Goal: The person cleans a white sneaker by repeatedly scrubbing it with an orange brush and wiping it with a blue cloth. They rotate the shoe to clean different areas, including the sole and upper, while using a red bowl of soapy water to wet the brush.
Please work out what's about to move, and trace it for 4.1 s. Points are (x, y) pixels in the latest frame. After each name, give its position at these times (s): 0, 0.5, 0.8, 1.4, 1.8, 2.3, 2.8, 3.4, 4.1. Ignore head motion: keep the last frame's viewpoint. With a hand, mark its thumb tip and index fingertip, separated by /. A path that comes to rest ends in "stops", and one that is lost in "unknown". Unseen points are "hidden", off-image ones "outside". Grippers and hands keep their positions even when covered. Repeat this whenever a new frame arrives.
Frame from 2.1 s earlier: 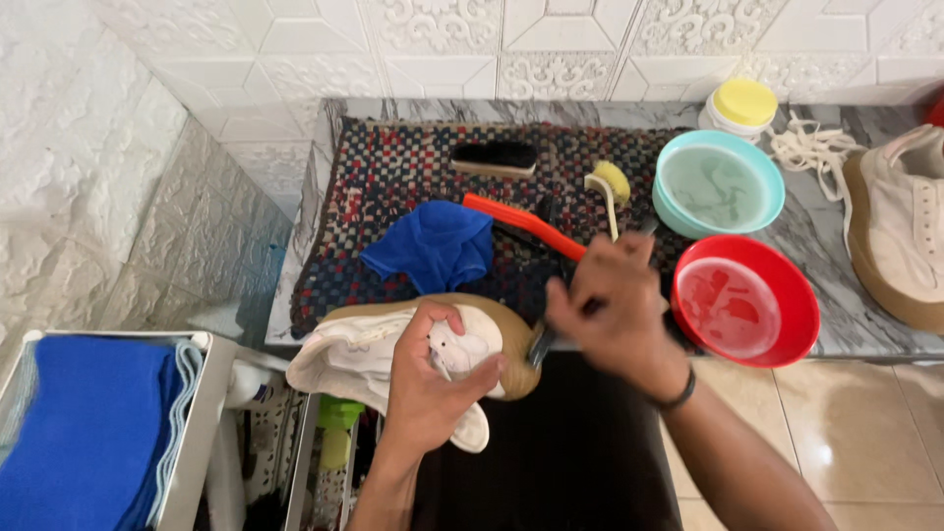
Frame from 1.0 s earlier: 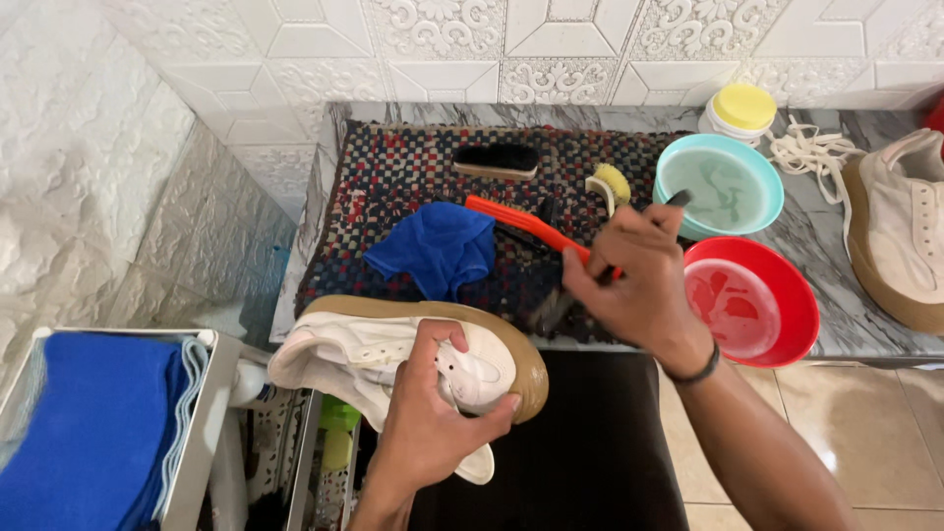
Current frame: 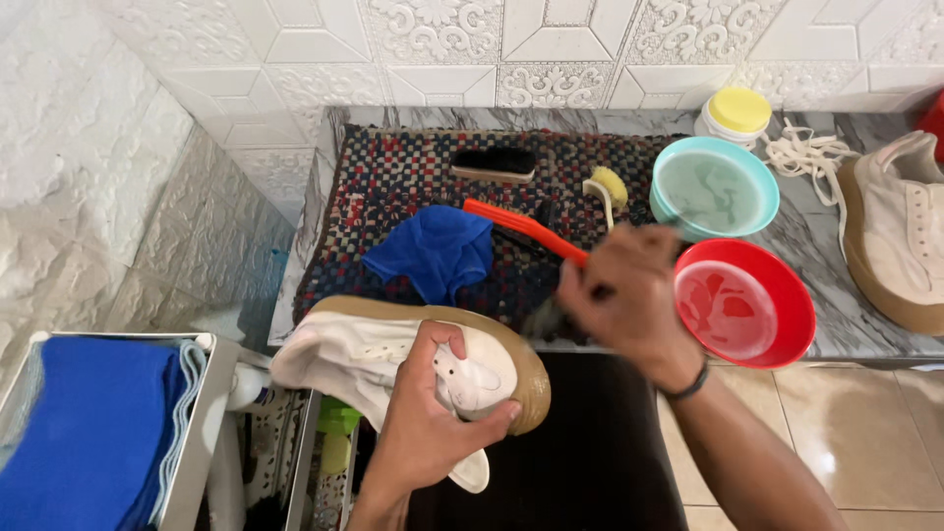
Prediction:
white sneaker with gum sole: (406, 363) (415, 359) (428, 353) (461, 357) (470, 364) (455, 368) (454, 366) (452, 372) (446, 382)
small black wire brush: (597, 291) (774, 229) (775, 233) (775, 303) (778, 282) (625, 298) (630, 291) (613, 308) (605, 271)
left hand: (514, 406)/(463, 360) (512, 390)/(457, 354) (467, 342)/(416, 327) (474, 354)/(428, 326) (503, 366)/(455, 335) (507, 368)/(445, 346) (506, 368)/(444, 347) (505, 374)/(445, 349) (507, 397)/(450, 360)
right hand: (565, 261)/(594, 299) (782, 249)/(757, 225) (779, 251)/(752, 220) (784, 327)/(771, 299) (790, 308)/(771, 287) (588, 275)/(612, 314) (595, 261)/(617, 306) (574, 280)/(604, 323) (581, 248)/(603, 284)

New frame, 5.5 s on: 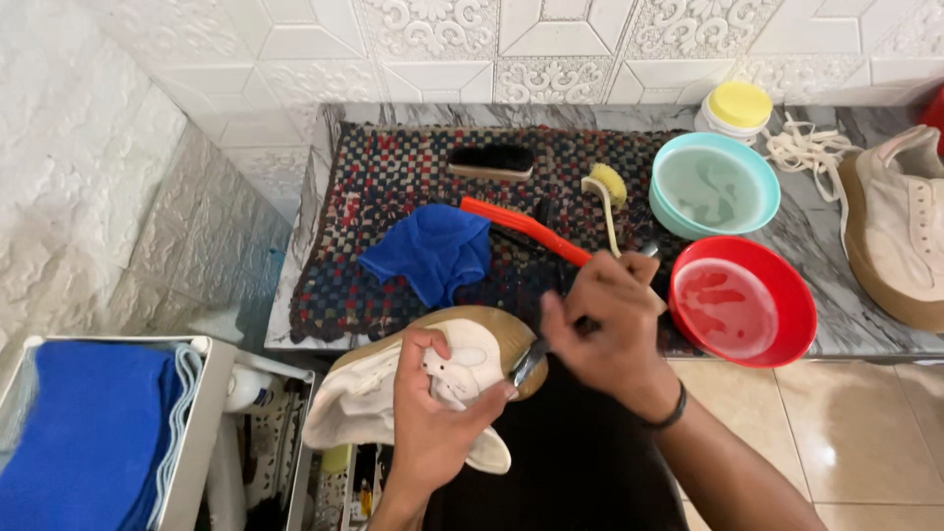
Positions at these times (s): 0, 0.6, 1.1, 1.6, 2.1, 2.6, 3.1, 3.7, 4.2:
white sneaker with gum sole: (420, 381) (387, 387) (343, 397) (296, 415) (287, 412) (290, 368) (267, 401) (365, 428) (445, 339)
small black wire brush: (583, 324) (539, 241) (521, 271) stops
crumpled blue cloth: (429, 252) (429, 252) (406, 251) (381, 365) (357, 348) (323, 337) (319, 391) (416, 348) (477, 329)
left hand: (509, 385)/(447, 360) (459, 384)/(393, 377) (412, 387)/(341, 389) (440, 397)/(356, 375) (371, 374)/(269, 380) (353, 360)/(264, 374) (283, 398)/(210, 411) (319, 410)/(284, 396) (337, 301)/(355, 292)
right hand: (545, 289)/(576, 332) (552, 249)/(536, 235) (443, 253)/(444, 239) (426, 377)/(407, 333) (456, 362)/(438, 360) (364, 374)/(358, 322) (400, 386)/(372, 362) (473, 294)/(466, 258) (525, 280)/(523, 256)

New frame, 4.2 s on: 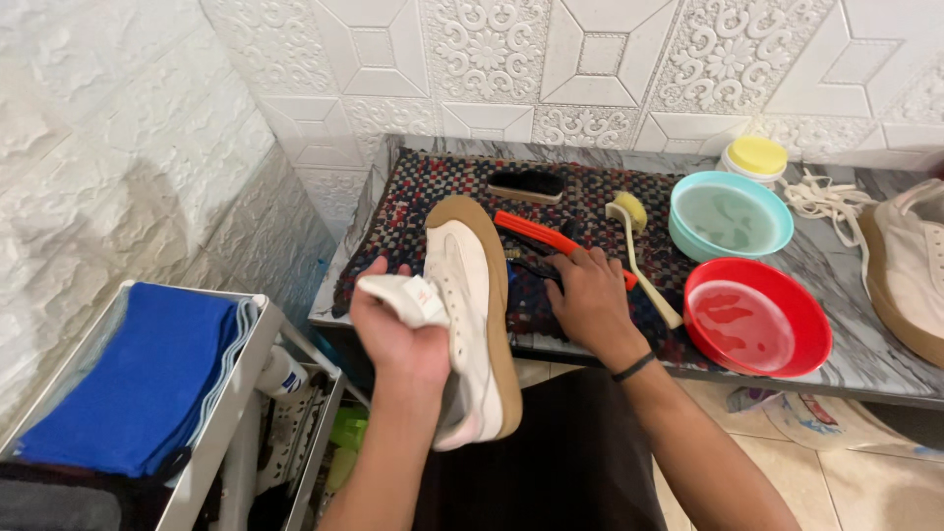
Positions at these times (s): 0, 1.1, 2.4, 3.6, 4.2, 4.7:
white sneaker with gum sole: (469, 322) (461, 308) (518, 325) stops
orange long-handled brush: (558, 242) (558, 242) (771, 240) (791, 329) (831, 328) (672, 195)
left hand: (382, 268)/(396, 273) (463, 313)/(440, 225) (511, 271)/(517, 247) (507, 283)/(512, 236) (503, 297)/(513, 237) (508, 301)/(520, 240)
right hand: (548, 284)/(548, 264) (469, 326)/(492, 299) (781, 249)/(792, 238) (813, 355)/(822, 330) (866, 342)/(847, 316) (648, 200)/(675, 212)

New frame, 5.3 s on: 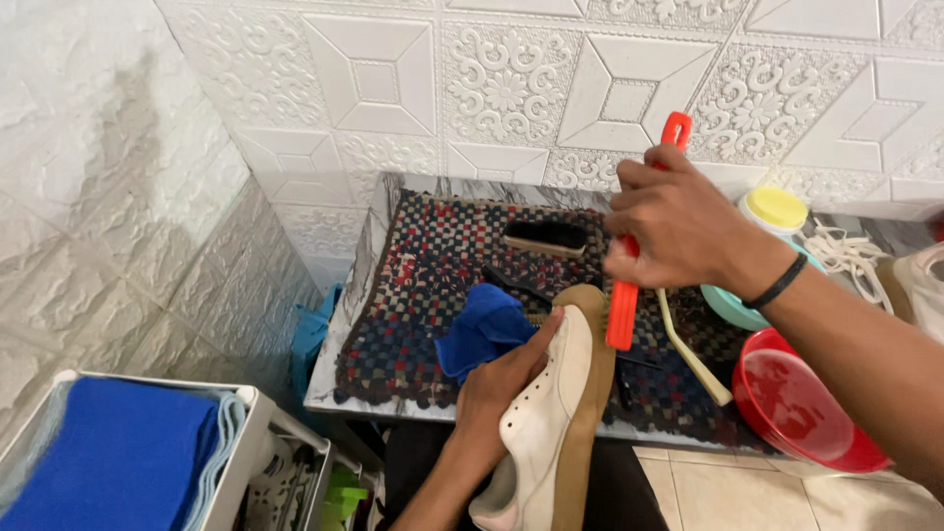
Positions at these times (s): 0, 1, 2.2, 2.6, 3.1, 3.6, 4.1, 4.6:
white sneaker with gum sole: (555, 413) (582, 439) (595, 432) (593, 432) (601, 432) (595, 437) (546, 429) (544, 427)
orange long-handled brush: (639, 229) (727, 268) (687, 276) (710, 253) (678, 286) (714, 256) (717, 272) (666, 280)
left hand: (543, 379)/(557, 312) (552, 388)/(608, 333) (568, 380)/(591, 332) (566, 381)/(590, 334) (567, 382)/(592, 332) (569, 384)/(585, 332) (544, 374)/(541, 319) (534, 361)/(544, 306)
right hand: (615, 247)/(653, 244) (700, 277)/(741, 285) (666, 266)/(701, 284) (680, 237)/(715, 271) (648, 267)/(662, 282) (685, 237)/(711, 269) (685, 249)/(706, 283) (639, 271)/(656, 278)

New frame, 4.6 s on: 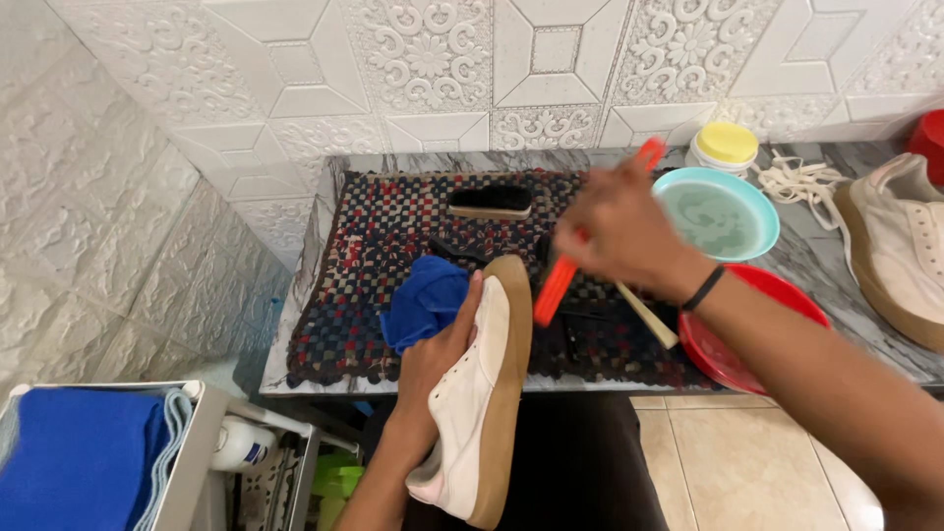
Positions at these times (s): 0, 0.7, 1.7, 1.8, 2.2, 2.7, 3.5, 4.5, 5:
white sneaker with gum sole: (482, 391) (496, 380) (512, 384) stops
orange long-handled brush: (590, 233) (638, 238) (634, 205) (619, 231) (601, 223) (582, 212) (601, 228) (599, 213) (760, 197)
left hand: (469, 329)/(474, 273) (499, 338)/(494, 282) (514, 347)/(512, 288) (515, 343)/(516, 282) (507, 348)/(512, 289) (508, 347)/(515, 285) (512, 337)/(516, 284) (509, 347)/(512, 283) (516, 345)/(515, 285)
right hand: (562, 227)/(582, 233) (608, 218)/(640, 244) (598, 200)/(627, 210) (581, 226)/(611, 236) (568, 225)/(610, 237) (553, 226)/(594, 230) (559, 231)/(593, 231) (573, 207)/(604, 221) (743, 200)/(749, 196)

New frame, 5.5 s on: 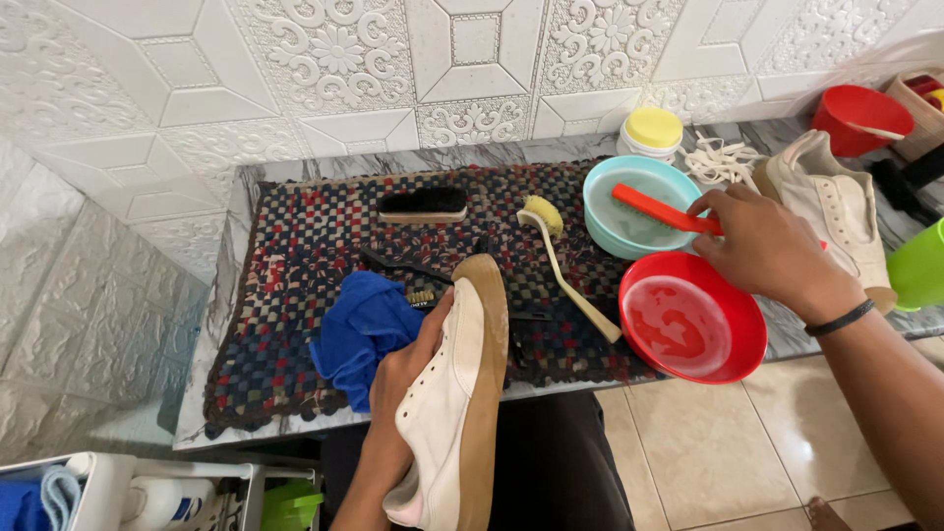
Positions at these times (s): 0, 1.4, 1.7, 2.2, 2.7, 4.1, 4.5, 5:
orange long-handled brush: (701, 223) (739, 272) (603, 204) (516, 174) (536, 159) (550, 205) (560, 170) (557, 218)
right hand: (700, 240)/(696, 216) (735, 299)/(720, 255) (565, 212)/(616, 230) (483, 212)/(538, 205) (508, 177)/(558, 177) (519, 219)/(561, 226) (528, 187)/(573, 194) (522, 235)/(561, 242)

